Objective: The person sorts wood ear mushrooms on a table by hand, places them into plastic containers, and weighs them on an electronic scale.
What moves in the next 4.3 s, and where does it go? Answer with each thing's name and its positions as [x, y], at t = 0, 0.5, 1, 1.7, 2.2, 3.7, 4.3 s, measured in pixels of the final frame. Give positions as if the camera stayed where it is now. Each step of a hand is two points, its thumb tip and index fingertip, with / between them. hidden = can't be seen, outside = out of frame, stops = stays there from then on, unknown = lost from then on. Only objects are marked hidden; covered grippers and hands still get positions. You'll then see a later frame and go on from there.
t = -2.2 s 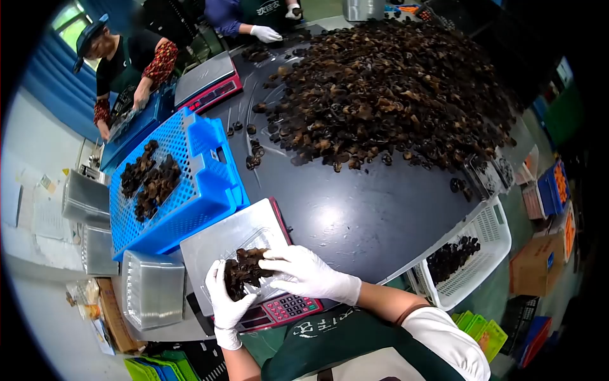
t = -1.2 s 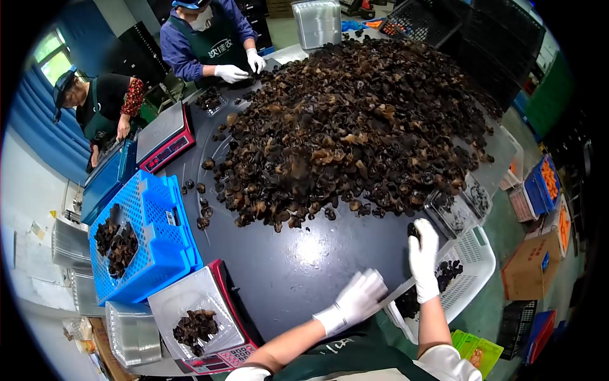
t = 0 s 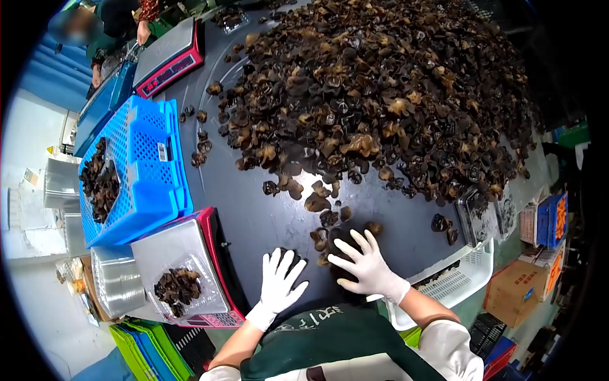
handful of wood ear mushrooms: [341, 250] [342, 254] [340, 255] [340, 255] [340, 255] [313, 251] [184, 309]
left hand: [305, 284]/[304, 262] [318, 260]/[322, 236] [265, 268]/[252, 249] [253, 260]/[237, 243] [255, 237]/[254, 229] [323, 263]/[303, 229] [191, 304]/[165, 289]
right hand: [341, 280]/[333, 258] [354, 263]/[355, 241] [334, 254]/[331, 251] [405, 289]/[393, 281] [395, 248]/[395, 236] [317, 272]/[313, 237] [198, 313]/[170, 299]

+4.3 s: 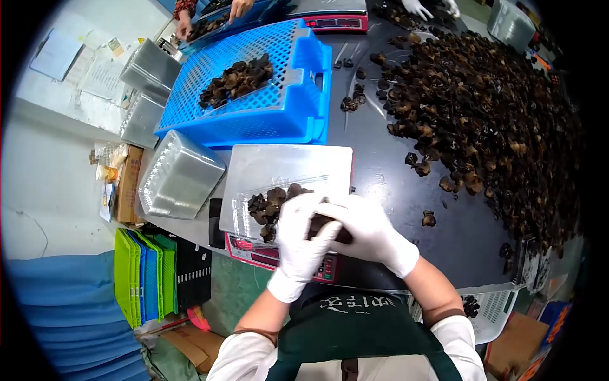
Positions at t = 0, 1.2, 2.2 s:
handful of wood ear mushrooms: [325, 227] [272, 214] [274, 205]
left hand: [339, 223]/[321, 193] [280, 241]/[261, 191] [252, 242]/[219, 195]
right hand: [329, 239]/[316, 208] [280, 233]/[262, 192] [428, 194]/[431, 189]

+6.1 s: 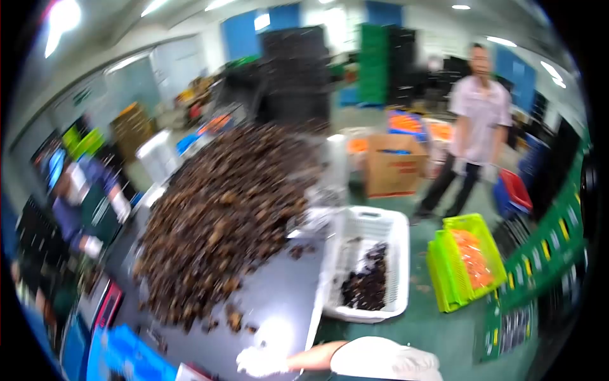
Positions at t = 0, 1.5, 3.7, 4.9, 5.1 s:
handful of wood ear mushrooms: hidden hidden hidden [258, 299] [258, 324]
left hand: outside/[184, 380] outside unknown
right hand: [246, 364]/[238, 360] outside/[151, 376] unknown

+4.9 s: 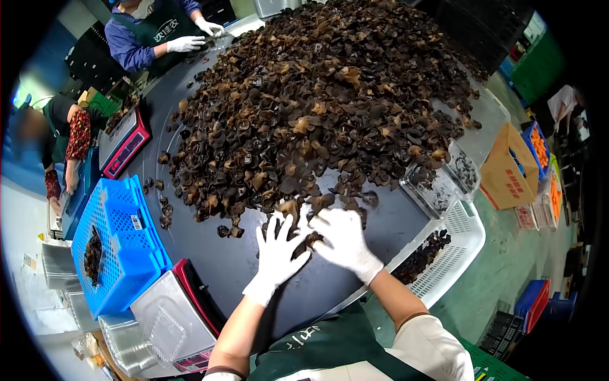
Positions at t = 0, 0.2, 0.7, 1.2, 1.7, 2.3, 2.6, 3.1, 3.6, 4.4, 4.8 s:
handful of wood ear mushrooms: [309, 238] [288, 265] [281, 264] [289, 278] stops
large brown wood ear mushroom: hidden [290, 232] [290, 232] [288, 231] [343, 237] [385, 273] hidden hidden hidden hidden hidden
left hand: [306, 256]/[302, 234] [286, 289]/[283, 270] [260, 260]/[255, 250] [276, 274]/[269, 265] [275, 248]/[271, 245] [330, 274]/[337, 264] [270, 226]/[264, 210] [237, 270]/[233, 256] [244, 242]/[236, 231] [262, 238]/[260, 226] [274, 244]/[272, 240]
right hand: [320, 244]/[317, 223] [303, 293]/[294, 283] [310, 260]/[308, 238] [293, 234]/[289, 219] [346, 232]/[336, 235] [380, 260]/[379, 267] [382, 258]/[383, 243] [355, 245]/[351, 237] [352, 257]/[350, 251] [388, 262]/[391, 245] [292, 266]/[284, 253]

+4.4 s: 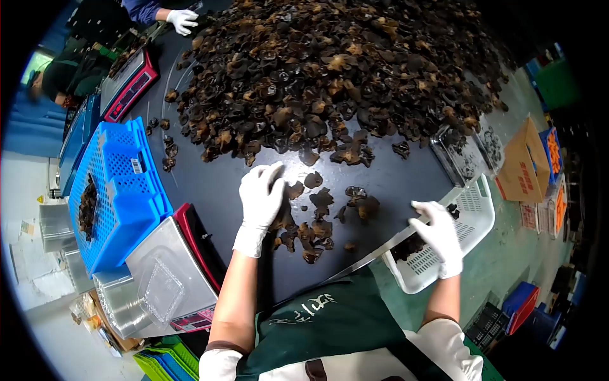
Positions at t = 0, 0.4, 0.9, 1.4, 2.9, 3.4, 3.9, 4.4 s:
handful of wood ear mushrooms: [304, 229] [303, 231] [291, 225] [312, 226] [147, 305] [160, 291] [153, 302] [158, 294]
small handful of wood ear mushrooms: hidden hidden hidden hidden [255, 236] [238, 219] [262, 260] [297, 237]
left hand: [279, 181]/[279, 167] [291, 189]/[289, 184] [225, 194]/[231, 187] [307, 192]/[309, 180] [139, 298]/[135, 290] [144, 299]/[133, 290] [169, 293]/[153, 277] [303, 181]/[303, 170]
right hand: [414, 223]/[418, 205] [311, 215]/[304, 200] [353, 208]/[346, 210] [348, 209]/[358, 183] [151, 306]/[137, 296] [210, 234]/[213, 215] [259, 272]/[257, 266] [293, 242]/[291, 235]

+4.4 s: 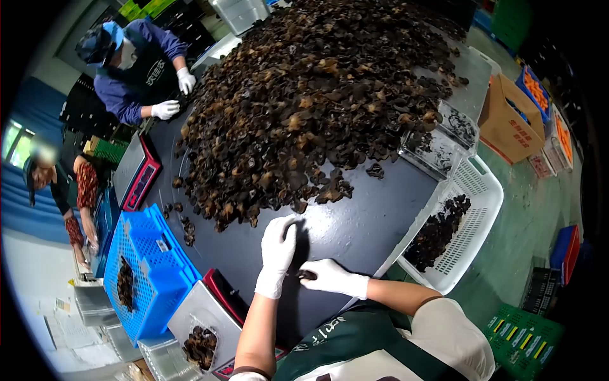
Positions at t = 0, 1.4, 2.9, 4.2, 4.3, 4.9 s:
small handful of wood ear mushrooms: [306, 274] [264, 318] [209, 337] hidden hidden hidden
left hand: [294, 228]/[293, 218] [256, 319]/[255, 310] [208, 350]/[186, 333] [198, 346]/[183, 333] [191, 350]/[178, 338] [213, 369]/[207, 362]
right hand: [303, 279]/[301, 274] [302, 238]/[302, 235] [215, 347]/[190, 327] [199, 343]/[188, 336] [195, 341]/[185, 334] [231, 323]/[228, 311]

